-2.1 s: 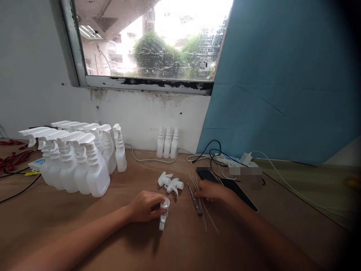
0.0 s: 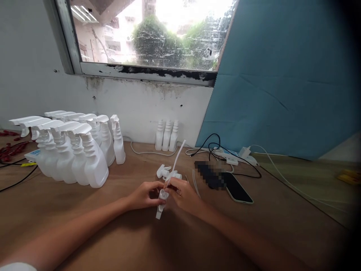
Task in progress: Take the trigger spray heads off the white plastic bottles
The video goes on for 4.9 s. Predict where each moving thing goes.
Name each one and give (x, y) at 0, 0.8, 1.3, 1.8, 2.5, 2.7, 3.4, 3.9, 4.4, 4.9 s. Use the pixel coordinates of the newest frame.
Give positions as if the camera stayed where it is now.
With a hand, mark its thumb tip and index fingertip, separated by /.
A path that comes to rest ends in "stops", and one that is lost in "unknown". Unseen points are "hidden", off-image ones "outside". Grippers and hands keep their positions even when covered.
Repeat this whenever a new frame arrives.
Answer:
white trigger spray head: (162, 202) (162, 202) (162, 204) (163, 202) (180, 184) (194, 181) (204, 185) (232, 166) (316, 131) (336, 130)
thin white dip tube: (175, 162) (180, 169) (179, 179) (183, 167) (182, 152) (193, 160) (194, 160) (196, 154) (223, 139) (231, 140)
white plastic bottle: (159, 135) (159, 135) (159, 135) (159, 135) (159, 135) (159, 135) (160, 137) (155, 142) (153, 143) (153, 145)
left hand: (165, 204)/(168, 190) (165, 203)/(167, 192) (166, 204)/(166, 197) (165, 203)/(167, 193) (183, 178)/(179, 169) (181, 167)/(179, 157) (161, 125)/(158, 123) (160, 134)/(154, 125) (160, 145)/(166, 131) (161, 147)/(168, 133)
right hand: (167, 189)/(166, 192) (166, 191)/(165, 194) (165, 203)/(163, 198) (176, 177)/(172, 179) (187, 196)/(178, 186) (200, 193)/(193, 182) (209, 195)/(206, 179) (240, 169)/(236, 158) (341, 126)/(299, 129) outside/(337, 121)

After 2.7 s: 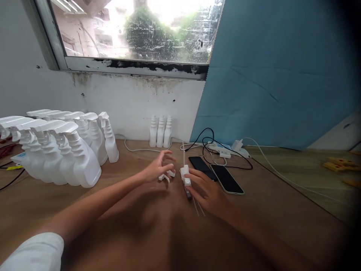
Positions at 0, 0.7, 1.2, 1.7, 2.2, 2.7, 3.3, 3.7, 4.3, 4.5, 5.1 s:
white trigger spray head: (186, 175) (195, 179) (220, 159) (297, 119) (316, 118) (216, 138) (187, 150) (190, 147) (182, 150) (178, 147) (166, 151)
thin white dip tube: (184, 154) (186, 155) (186, 148) (210, 132) (219, 133) (193, 148) hidden hidden hidden hidden hidden
white plastic bottle: (153, 132) (153, 133) (147, 139) (142, 139) (142, 141) (166, 171) (178, 197) (167, 195) (166, 188) (166, 187) (155, 190)
left hand: (173, 163)/(171, 153) (154, 121)/(151, 119) (152, 130)/(146, 122) (151, 142)/(156, 127) (152, 143)/(158, 128) (173, 171)/(179, 140) (183, 192)/(182, 143) (175, 185)/(178, 147) (176, 182)/(177, 148) (170, 178)/(177, 148) (160, 150)/(167, 143)
right hand: (191, 187)/(184, 177) (200, 189)/(196, 173) (228, 161)/(224, 151) (321, 113)/(281, 118) (342, 117)/(317, 109) (228, 131)/(208, 132) (188, 168)/(178, 144) (186, 162)/(180, 144) (186, 164)/(177, 154) (184, 162)/(172, 155) (169, 164)/(157, 156)

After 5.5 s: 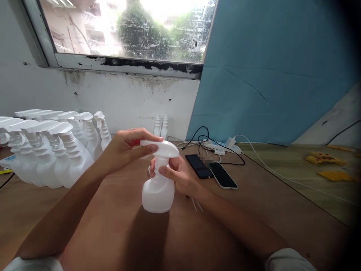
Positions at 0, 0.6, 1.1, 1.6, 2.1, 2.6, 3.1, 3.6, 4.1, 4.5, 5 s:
white trigger spray head: (164, 150) (163, 152) (163, 154) (163, 155) (161, 152) (104, 131) (92, 128) (90, 129) stops
white plastic bottle: (159, 190) (158, 191) (159, 194) (158, 196) (158, 194) (112, 172) (101, 163) stops
white trigger spray head: (154, 167) (154, 167) (154, 167) (154, 167) (154, 167) (154, 167) (154, 167) (154, 167) (154, 167) (154, 167) (151, 159)
left hand: (158, 149)/(163, 142) (156, 151)/(162, 145) (156, 153)/(163, 146) (156, 155)/(162, 148) (154, 151)/(159, 145) (105, 133)/(103, 132) (94, 128)/(90, 130) (97, 126)/(86, 122) (151, 152)/(149, 146) (153, 173)/(160, 166) (150, 165)/(152, 160)
right hand: (163, 167)/(157, 157) (161, 167)/(156, 155) (159, 168)/(156, 161) (165, 166)/(156, 164) (158, 169)/(155, 156) (182, 141)/(181, 133) (211, 124)/(209, 123) (210, 125)/(209, 124) (194, 135)/(192, 136) (178, 163)/(180, 167) (164, 172)/(162, 174)

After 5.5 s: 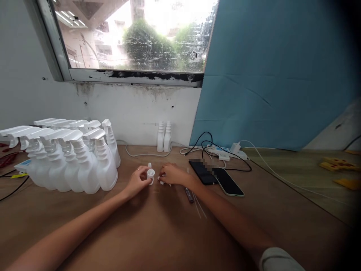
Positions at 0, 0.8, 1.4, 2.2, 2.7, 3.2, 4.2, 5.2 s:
white trigger spray head: (150, 174) (155, 196) (157, 196) (157, 199) (159, 200) (159, 203) stops
thin white dip tube: hidden hidden hidden hidden (192, 195) (195, 193) (180, 167) (175, 181)
left hand: (151, 179)/(153, 172) (157, 201)/(161, 195) (157, 203)/(160, 195) (156, 201)/(161, 202) (158, 206)/(161, 193) (158, 209)/(162, 199) stops
right hand: (160, 179)/(162, 180) (160, 190)/(159, 191) (164, 200)/(158, 197) (162, 200)/(157, 201) (185, 182)/(189, 185) (190, 185)/(192, 187) (176, 179)/(176, 177) (162, 196)/(163, 201)

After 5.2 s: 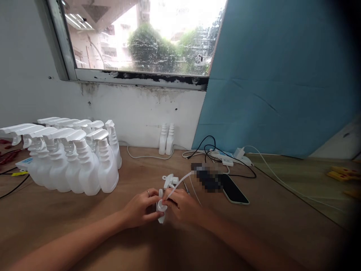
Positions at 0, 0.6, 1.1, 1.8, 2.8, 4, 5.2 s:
white trigger spray head: (161, 208) (161, 207) (161, 206) (187, 226) (196, 238) (201, 114) (175, 160)
thin white dip tube: (178, 184) (177, 185) (182, 187) (176, 175) (181, 194) (181, 157) hidden
white plastic bottle: (163, 140) (163, 140) (163, 140) (163, 139) (159, 158) (167, 196) (170, 201)
left hand: (161, 214)/(165, 204) (161, 214)/(164, 205) (161, 214)/(164, 204) (163, 145)/(160, 142) (156, 174)/(155, 162) (158, 214)/(162, 199) (176, 154)/(180, 156)
right hand: (164, 199)/(165, 205) (163, 201)/(165, 205) (163, 202)/(166, 205) (181, 201)/(178, 206) (193, 214)/(188, 211) (191, 135)/(188, 132) (176, 170)/(166, 168)

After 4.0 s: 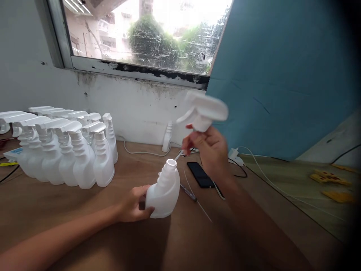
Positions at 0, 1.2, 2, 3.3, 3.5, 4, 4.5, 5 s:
white trigger spray head: (203, 111) (174, 157) (174, 159) (173, 159) (172, 161) (175, 163) (175, 161) (151, 138)
white plastic bottle: (164, 192) (168, 196) (168, 197) (167, 203) (168, 203) (172, 208) (166, 200) (148, 169)
left hand: (154, 210)/(158, 195) (176, 151)/(180, 153) (175, 154)/(178, 155) (169, 151)/(178, 151) (151, 144)/(164, 148) unknown
right hand: (192, 133)/(189, 130) (175, 167)/(164, 164) (173, 172)/(163, 158) (168, 176)/(158, 169) (166, 183)/(158, 174) (166, 178)/(165, 183) (166, 170)/(158, 166) (145, 183)/(158, 152)

